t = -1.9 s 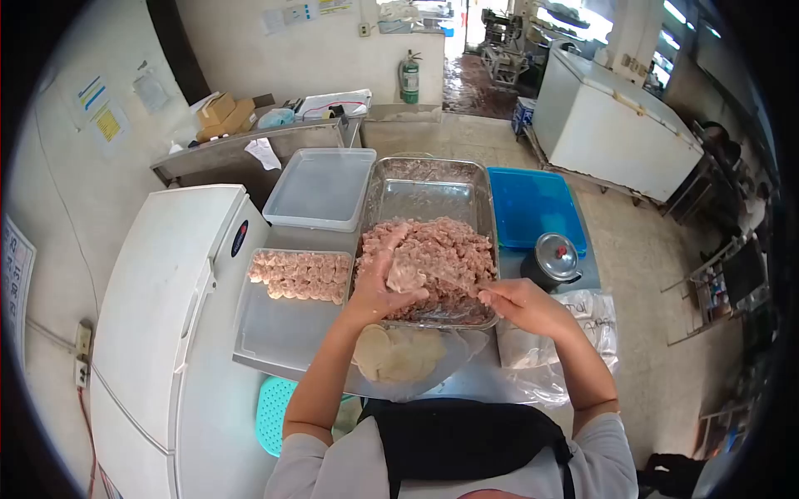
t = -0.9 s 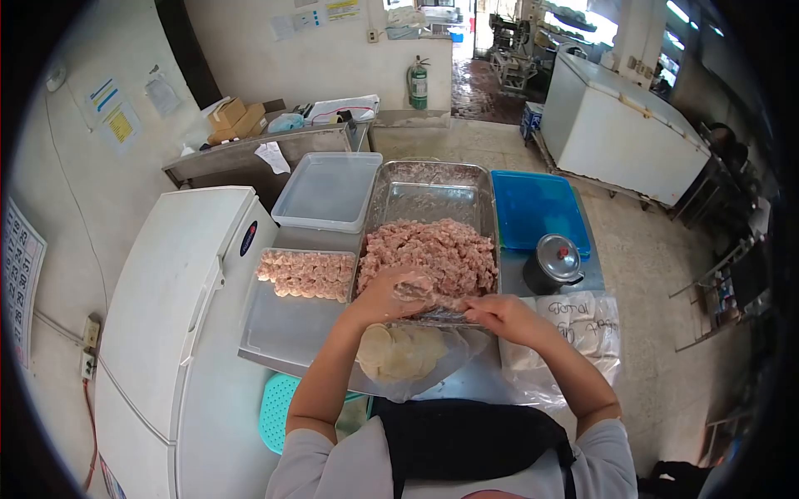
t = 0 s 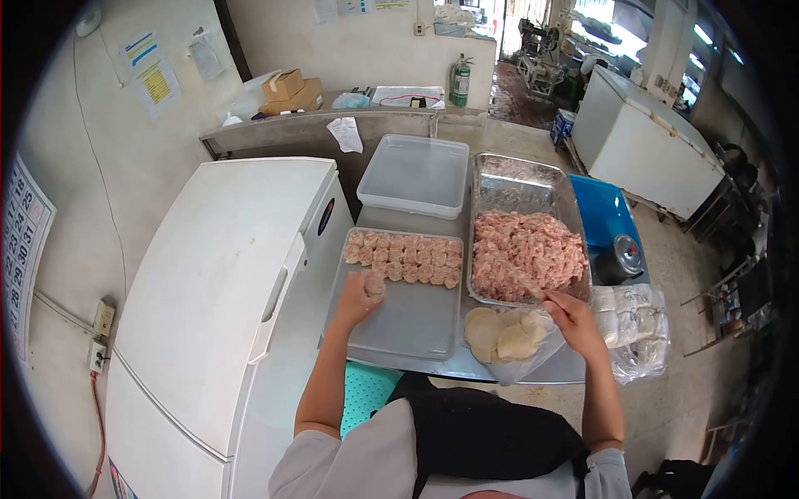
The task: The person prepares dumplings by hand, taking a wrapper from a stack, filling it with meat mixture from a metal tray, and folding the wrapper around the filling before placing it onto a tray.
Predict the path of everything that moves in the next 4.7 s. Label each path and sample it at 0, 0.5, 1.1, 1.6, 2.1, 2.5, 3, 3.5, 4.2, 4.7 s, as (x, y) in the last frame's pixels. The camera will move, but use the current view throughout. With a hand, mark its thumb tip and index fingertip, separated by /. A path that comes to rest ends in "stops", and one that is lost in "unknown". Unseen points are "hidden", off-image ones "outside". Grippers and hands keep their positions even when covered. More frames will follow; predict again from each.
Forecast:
metal filling spreader: (527, 286) (553, 299) (549, 272) (565, 287) (579, 300) (548, 300) (560, 261) (582, 269) (595, 275) (607, 274)
dumpling in round wrapper: (373, 287) (365, 263) (370, 271) stops
dumpling in round wrapper: hidden hidden hidden (530, 329) (530, 307) (488, 282) (529, 251) (534, 260) (563, 273) (565, 272)
left hand: (384, 296)/(370, 270) (373, 270)/(354, 248) (531, 263)/(544, 251) (540, 332)/(540, 324) (533, 304)/(528, 303) (490, 277)/(485, 274) (501, 228)/(526, 229) (516, 234)/(530, 232) (581, 290)/(572, 267) (584, 290)/(574, 253)
right hand: (549, 305)/(546, 290) (569, 330)/(566, 323) (566, 296)/(564, 291) (585, 297)/(585, 295) (600, 304)/(601, 303) (569, 303)/(573, 306) (572, 283)/(572, 269) (604, 296)/(598, 281) (616, 282)/(610, 273) (629, 287)/(621, 281)

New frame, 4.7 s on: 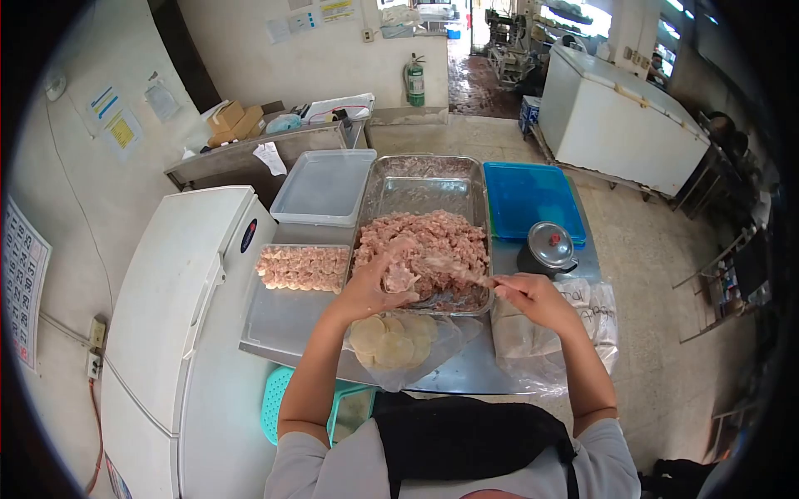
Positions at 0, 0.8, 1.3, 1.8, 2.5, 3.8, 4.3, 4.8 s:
metal filling spreader: (467, 276) (311, 311) (392, 322) (394, 321) (454, 305) (417, 274) (425, 275) (462, 268)
dumpling in round wrapper: (398, 277) (279, 300) (255, 280) stops
dumpling in round wrapper: hidden hidden hidden hidden hidden (370, 272) (383, 259) (407, 260)
left hand: (418, 297)/(411, 255) (289, 325)/(289, 300) (255, 287)/(249, 275) (255, 282)/(250, 272) (400, 348)/(401, 340) (352, 259)/(370, 252) (344, 236)/(384, 234) (420, 266)/(405, 225)
right hand: (501, 291)/(495, 283) (342, 332)/(342, 317) (406, 359)/(413, 351) (405, 358)/(413, 349) (478, 314)/(482, 315) (430, 288)/(429, 294) (441, 296)/(445, 285) (486, 279)/(482, 275)

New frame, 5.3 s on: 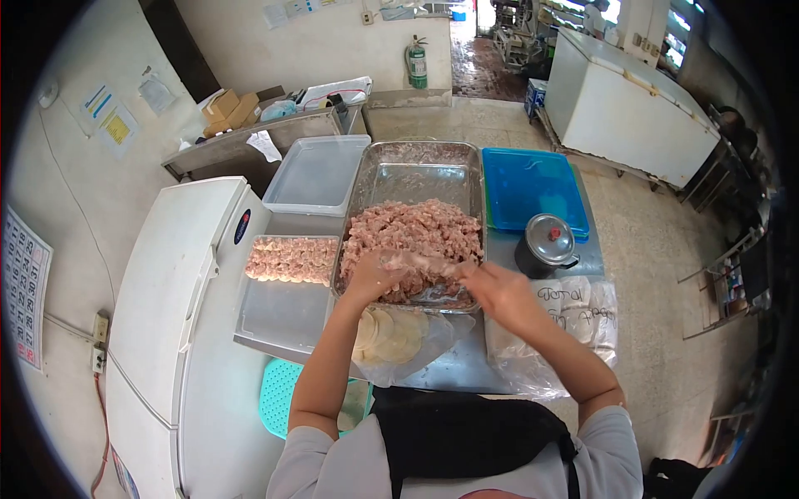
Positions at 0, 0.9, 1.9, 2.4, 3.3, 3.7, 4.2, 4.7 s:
metal filling spreader: (437, 268) (456, 272) (295, 305) (420, 355) (413, 298) (407, 290) (398, 279) (388, 267)
dumpling in round wrapper: (392, 263) (384, 272) (280, 288) (319, 294) stops
dumpling in round wrapper: hidden hidden hidden hidden (353, 326) (363, 326) (355, 321) (356, 266)
left hand: (407, 275)/(394, 254) (403, 292)/(387, 259) (283, 312)/(291, 279) (323, 307)/(319, 285) (350, 328)/(353, 319) (364, 303)/(363, 292) (359, 332)/(359, 325) (337, 253)/(353, 247)
right hand: (469, 284)/(467, 271) (477, 279)/(475, 270) (322, 331)/(329, 317) (417, 394)/(421, 386) (423, 314)/(426, 313) (419, 301)/(424, 301) (408, 303)/(413, 302) (396, 271)/(390, 276)

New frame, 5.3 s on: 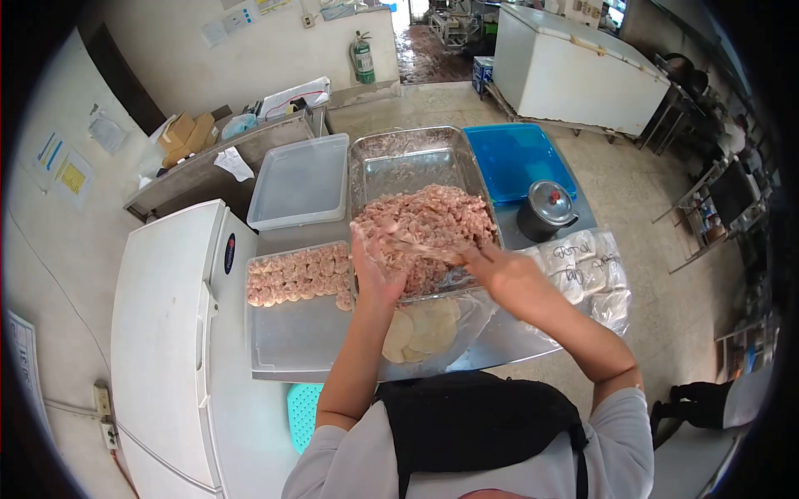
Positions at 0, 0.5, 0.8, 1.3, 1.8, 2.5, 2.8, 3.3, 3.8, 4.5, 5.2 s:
metal filling spreader: (439, 253) (462, 264) (468, 252) (486, 260) (431, 279) (450, 312) (470, 322) (448, 281) (450, 282) (442, 265) (398, 294)
dumpling in round wrapper: (392, 249) (415, 272) (417, 274) (416, 283) (370, 288) (307, 316) (331, 301) stops
left hand: (347, 232)/(378, 223) (442, 281)/(422, 240) (440, 292)/(427, 270) (440, 288)/(422, 250) (390, 306)/(368, 267) (313, 328)/(304, 307) (335, 310)/(322, 290) (397, 323)/(404, 314) (395, 327)/(395, 319) (401, 290)/(399, 282) (392, 327)/(392, 324)
right hand: (474, 273)/(468, 254) (502, 276)/(492, 274) (492, 270)/(485, 265) (515, 269)/(509, 261) (465, 290)/(463, 278) (465, 346)/(464, 339) (484, 353)/(481, 349) (470, 277)/(481, 274) (464, 280)/(474, 282) (464, 266)/(474, 264) (421, 295)/(435, 296)

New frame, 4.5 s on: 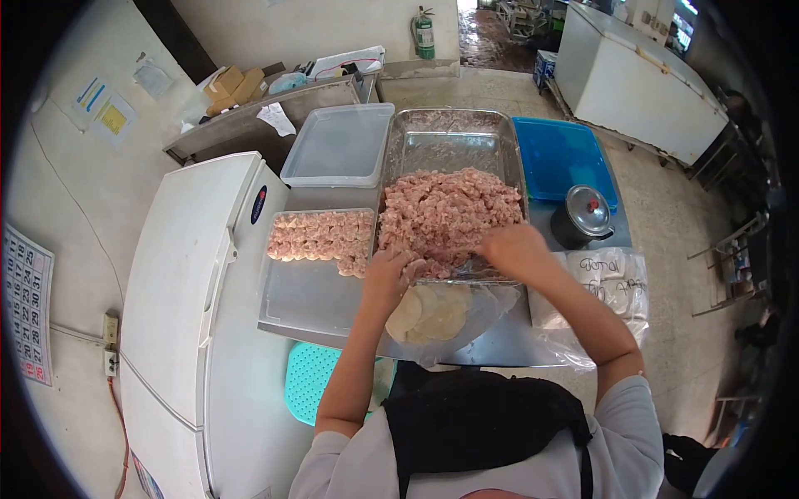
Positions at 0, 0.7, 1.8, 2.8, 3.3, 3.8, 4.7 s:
metal filling spreader: (462, 251) (412, 272) (484, 250) (492, 223) (487, 236) (468, 269) (444, 278)
dumpling in round wrapper: (402, 306) (394, 303) (436, 240) (390, 235) (426, 232) (435, 266) (304, 270)
left hand: (415, 268)/(415, 259) (399, 304)/(400, 301) (386, 223)/(424, 204) (408, 243)/(399, 208) (446, 249)/(432, 223) (451, 293)/(450, 254) (310, 283)/(302, 262)
right hand: (484, 256)/(495, 257) (435, 278)/(449, 282) (512, 263)/(508, 252) (520, 227)/(519, 225) (512, 245)/(511, 233) (508, 283)/(499, 272) (458, 313)/(462, 297)

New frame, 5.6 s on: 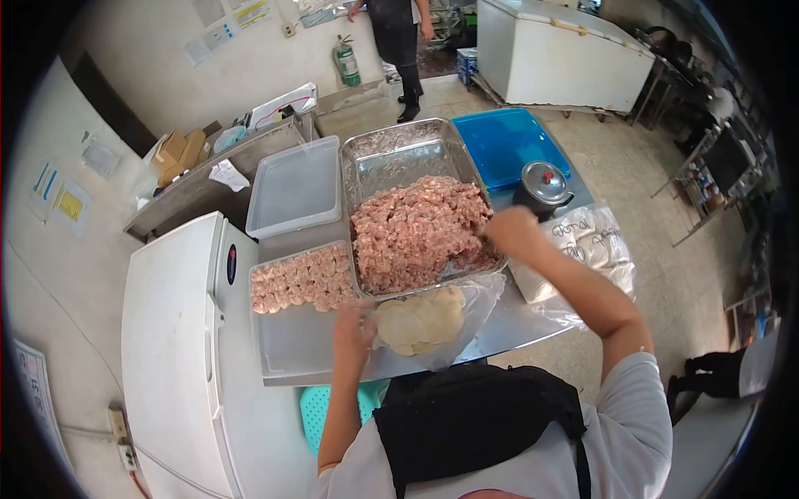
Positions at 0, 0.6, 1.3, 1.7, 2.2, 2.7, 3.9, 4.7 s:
metal filling spreader: (478, 237) (477, 266) (456, 273) (421, 229) (424, 248) (451, 248) (455, 246) (388, 277)
dumpling in round wrapper: hidden (394, 312) (405, 311) (389, 246) (381, 243) (402, 253) (401, 261) (292, 287)
left hand: (376, 321)/(368, 304) (409, 313)/(404, 314) (394, 307)/(393, 308) (365, 240)/(378, 225) (329, 227)/(370, 213) (419, 253)/(398, 219) (420, 271)/(396, 246) (308, 309)/(295, 276)
right hand: (498, 235)/(504, 234) (504, 257)/(505, 256) (474, 270)/(488, 268) (438, 245)/(431, 243) (460, 262)/(453, 243) (490, 255)/(484, 252) (490, 248)/(484, 238) (413, 296)/(413, 278)

